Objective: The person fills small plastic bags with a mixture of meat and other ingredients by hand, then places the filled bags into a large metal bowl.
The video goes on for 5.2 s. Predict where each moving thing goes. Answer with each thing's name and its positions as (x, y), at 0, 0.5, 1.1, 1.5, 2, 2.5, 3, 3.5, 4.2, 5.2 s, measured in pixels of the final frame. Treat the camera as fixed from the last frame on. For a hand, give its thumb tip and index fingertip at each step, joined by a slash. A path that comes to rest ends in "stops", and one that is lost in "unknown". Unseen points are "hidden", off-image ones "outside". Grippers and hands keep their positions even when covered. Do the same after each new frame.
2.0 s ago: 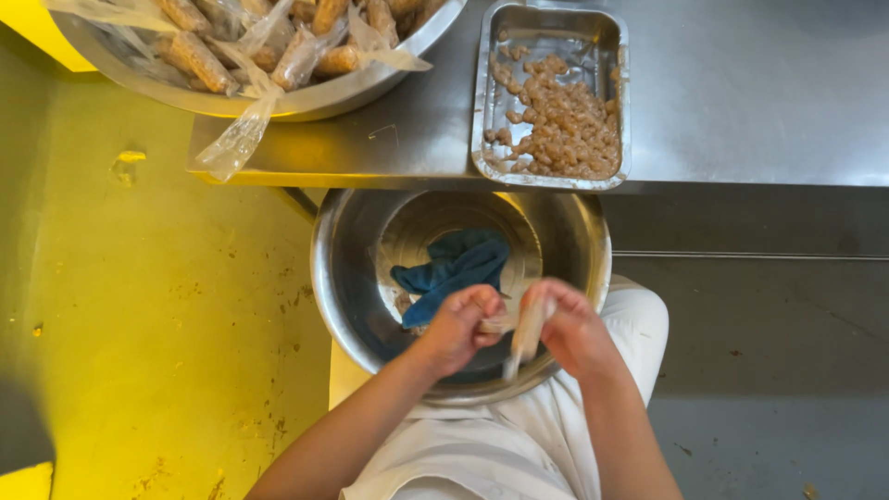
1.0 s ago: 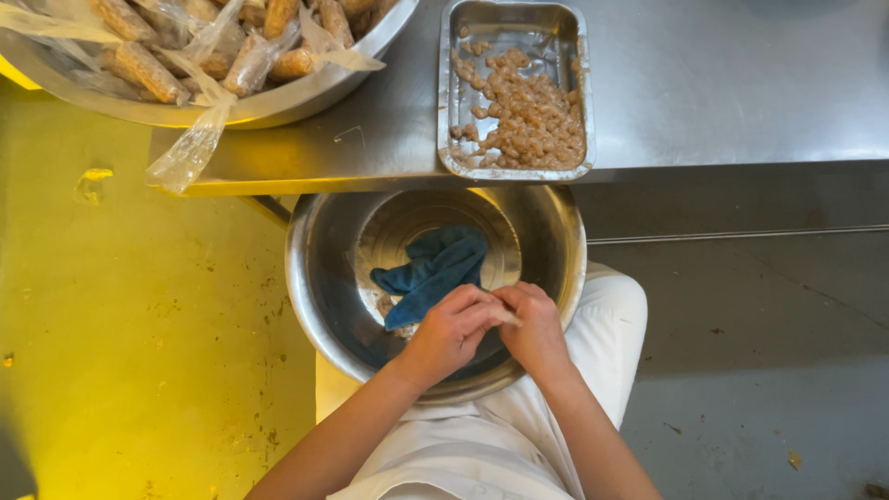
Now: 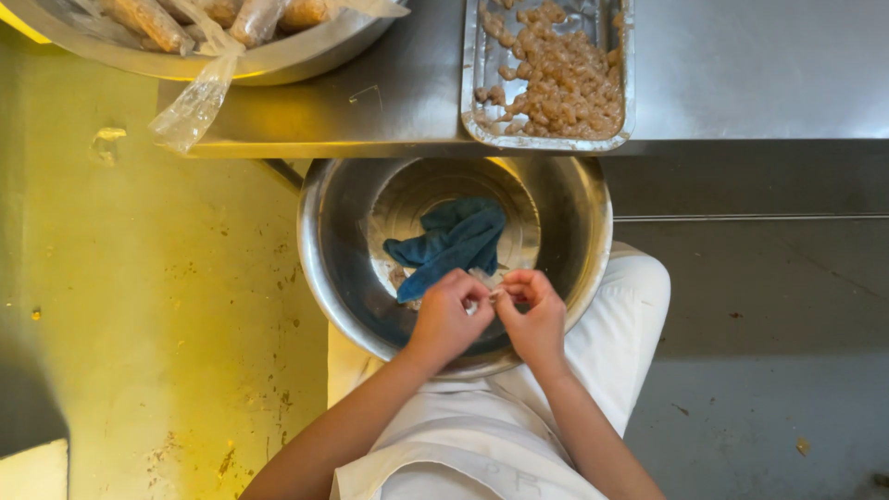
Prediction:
blue cloth: (449, 244) (449, 244) (449, 244) (449, 244) (449, 244) (475, 235) (511, 258) (481, 243) stops
small plastic bag of meat: (486, 292) (483, 309) (494, 301) (502, 301) (512, 310) (523, 286) (503, 246) (450, 205) hidden hidden
small plastic bag of meat: hidden hidden hidden hidden (400, 281) (400, 281) (400, 281) (400, 281) (395, 293) (463, 295)
left hand: (487, 303)/(486, 299) (486, 307)/(492, 304) (493, 298)/(492, 300) (508, 274)/(504, 270) (518, 260)/(521, 273) (485, 269)/(484, 254) (510, 235)/(512, 230) (429, 210)/(443, 187) (403, 245)/(417, 254) (381, 221)/(378, 198)
right hand: (499, 295)/(505, 279) (492, 313)/(492, 307) (504, 296)/(506, 287) (505, 303)/(503, 298) (509, 289)/(502, 286) (525, 275)/(514, 273) (518, 284)/(507, 285) (453, 273)/(452, 267) (416, 254)/(408, 256) (472, 289)/(463, 299)

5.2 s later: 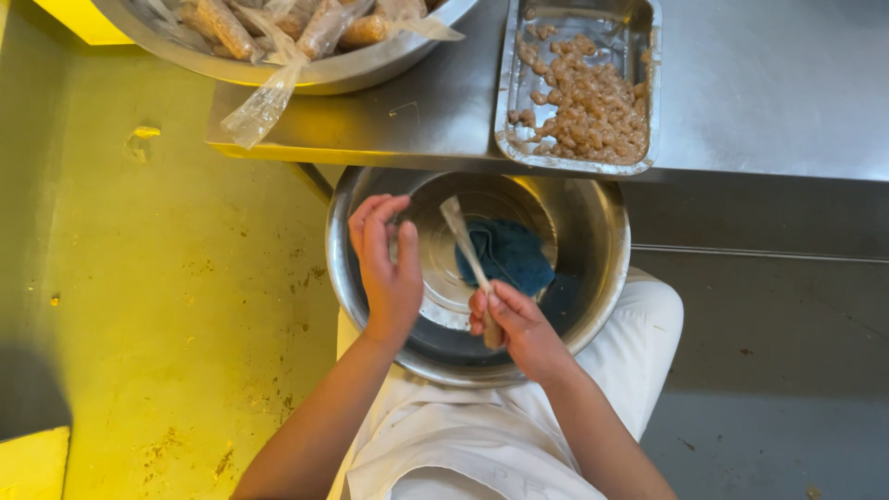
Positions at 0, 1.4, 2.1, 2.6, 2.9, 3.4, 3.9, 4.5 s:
small plastic bag of meat: (485, 299) (491, 285) (563, 258) (546, 276) (527, 253) (519, 297) (514, 301) (538, 305)
left hand: (411, 224)/(410, 202) (424, 120)/(415, 122) (539, 274)/(545, 268) (421, 110)/(421, 95) (528, 265)/(530, 270) (518, 282)/(524, 276) (515, 312)/(510, 311) (530, 310)/(530, 306)
right hand: (491, 296)/(481, 305) (498, 310)/(495, 321) (541, 266)/(537, 258) (541, 275)/(531, 287) (520, 284)/(527, 292) (508, 298)/(512, 293) (524, 303)/(527, 293) (530, 316)/(526, 309)

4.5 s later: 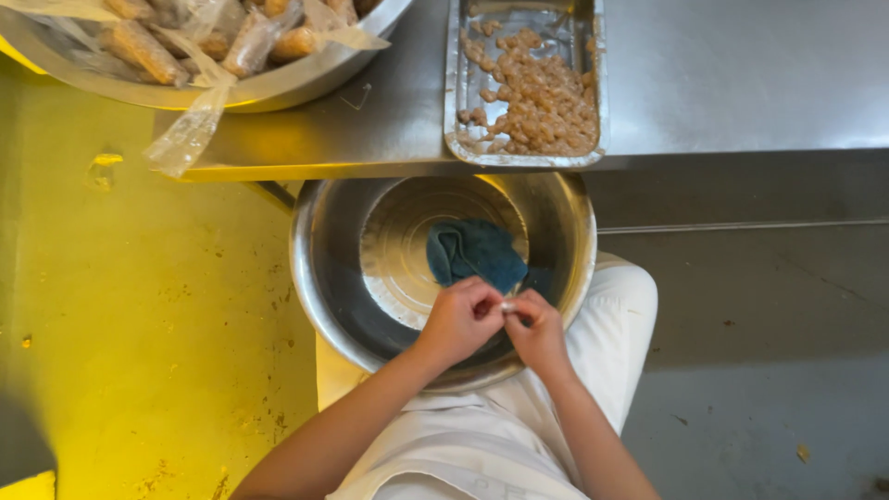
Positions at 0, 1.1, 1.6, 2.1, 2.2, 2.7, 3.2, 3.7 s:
blue cloth: (474, 254) (498, 276) (451, 261) stops
small plastic bag of meat: (506, 306) (490, 294) (531, 226) hidden hidden hidden hidden hidden
left hand: (500, 310)/(501, 306) (491, 278)/(493, 280) (491, 253)/(512, 246) (425, 73)/(436, 56) (416, 79)/(423, 57) (407, 113)/(407, 101) (380, 148)/(382, 149) (429, 117)/(430, 114)
right hand: (504, 315)/(499, 308) (493, 305)/(492, 310) (550, 261)/(539, 236) (757, 164)/(766, 144) (794, 113)/(806, 89) outside outside (863, 82)/(867, 52)

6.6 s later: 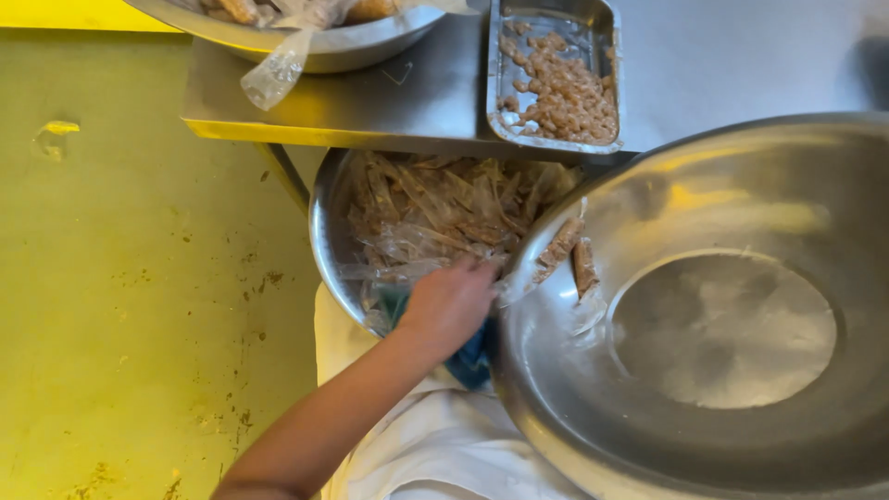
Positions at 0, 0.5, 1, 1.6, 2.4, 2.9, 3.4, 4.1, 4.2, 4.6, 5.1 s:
blue cloth: (458, 350) (518, 304) (502, 266) (447, 251) stops
small plastic bag of meat: hidden hidden hidden hidden hidden hidden hidden (518, 248) (523, 274) (511, 286) (516, 268)
left hand: (496, 296)/(489, 275) (540, 261)/(537, 266) (427, 282)/(436, 250) (424, 286)/(416, 264) outside outside (459, 266)/(468, 258) (517, 224)/(528, 219) (524, 211)/(529, 210) (476, 190)/(482, 206) (516, 270)/(530, 245)

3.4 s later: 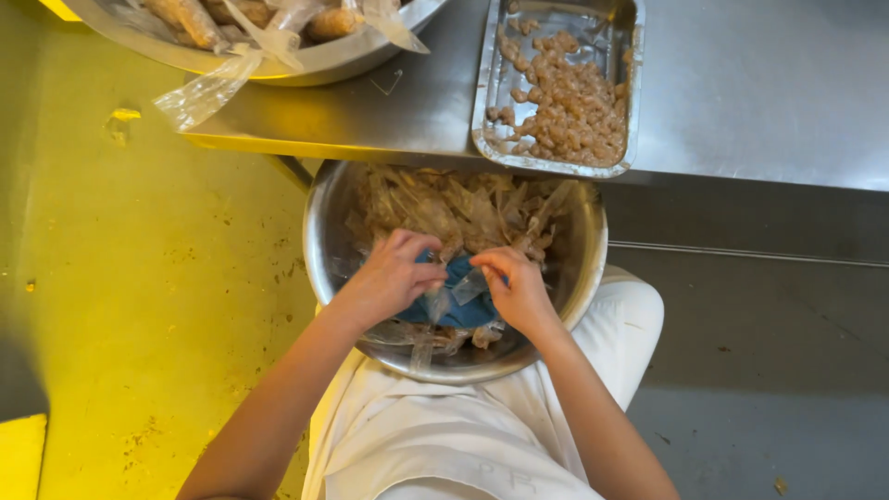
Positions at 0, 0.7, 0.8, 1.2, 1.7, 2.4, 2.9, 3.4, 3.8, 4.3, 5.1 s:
small plastic bag of meat: hidden (486, 279) (487, 307) (471, 322) (492, 295) (670, 340) (494, 285) (473, 301) (495, 286) (491, 307) (486, 334)
left hand: (434, 286)/(445, 278) (481, 255)/(492, 251) (488, 242)/(496, 241) (447, 212)/(453, 229) (485, 301)/(501, 275) (560, 189)/(561, 183) (511, 274)/(521, 280) (473, 260)/(481, 276) (490, 289)/(497, 272) (484, 307)/(486, 308) (486, 337)/(485, 335)
right hand: (485, 267)/(473, 260) (498, 259)/(482, 246) (488, 262)/(473, 262) (480, 304)/(469, 316) (488, 291)/(480, 312) (683, 341)/(668, 362) (511, 282)/(512, 289) (500, 274)/(495, 278) (501, 289)/(505, 281) (492, 306)/(510, 306) (492, 333)/(486, 319)

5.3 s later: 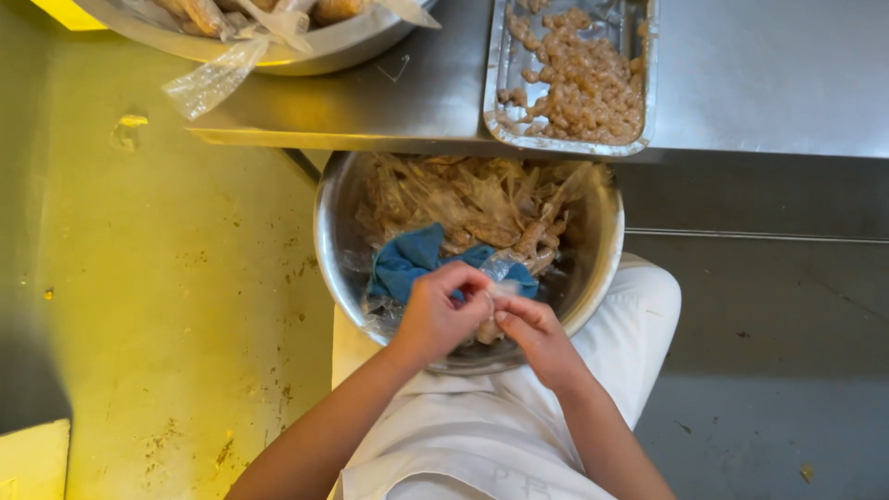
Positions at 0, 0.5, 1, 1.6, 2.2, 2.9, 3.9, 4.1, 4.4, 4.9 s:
blue cloth: (420, 261) (473, 291) (471, 281) (412, 245) stops
small plastic bag of meat: (492, 311) (498, 285) (456, 281) (443, 178) hidden hidden hidden hidden hidden hidden
small plastic bag of meat: hidden hidden hidden hidden (508, 269) (510, 282) (605, 276) (540, 255) (516, 266) (503, 280)
left hand: (486, 296)/(489, 289) (474, 296)/(474, 284) (461, 289)/(458, 283) (439, 215)/(437, 186) (523, 203)/(534, 198) (512, 285)/(540, 256) (449, 177)/(502, 124) (502, 249)/(507, 185) (499, 278)/(514, 259) (505, 296)/(507, 291)
right hand: (497, 314)/(488, 312) (480, 301)/(470, 300) (472, 307)/(467, 314) (511, 213)/(530, 195) (520, 229)/(507, 238) (509, 274)/(496, 278) (613, 289)/(600, 290) (547, 267)/(545, 267) (537, 247)/(531, 246) (511, 293)/(510, 289)

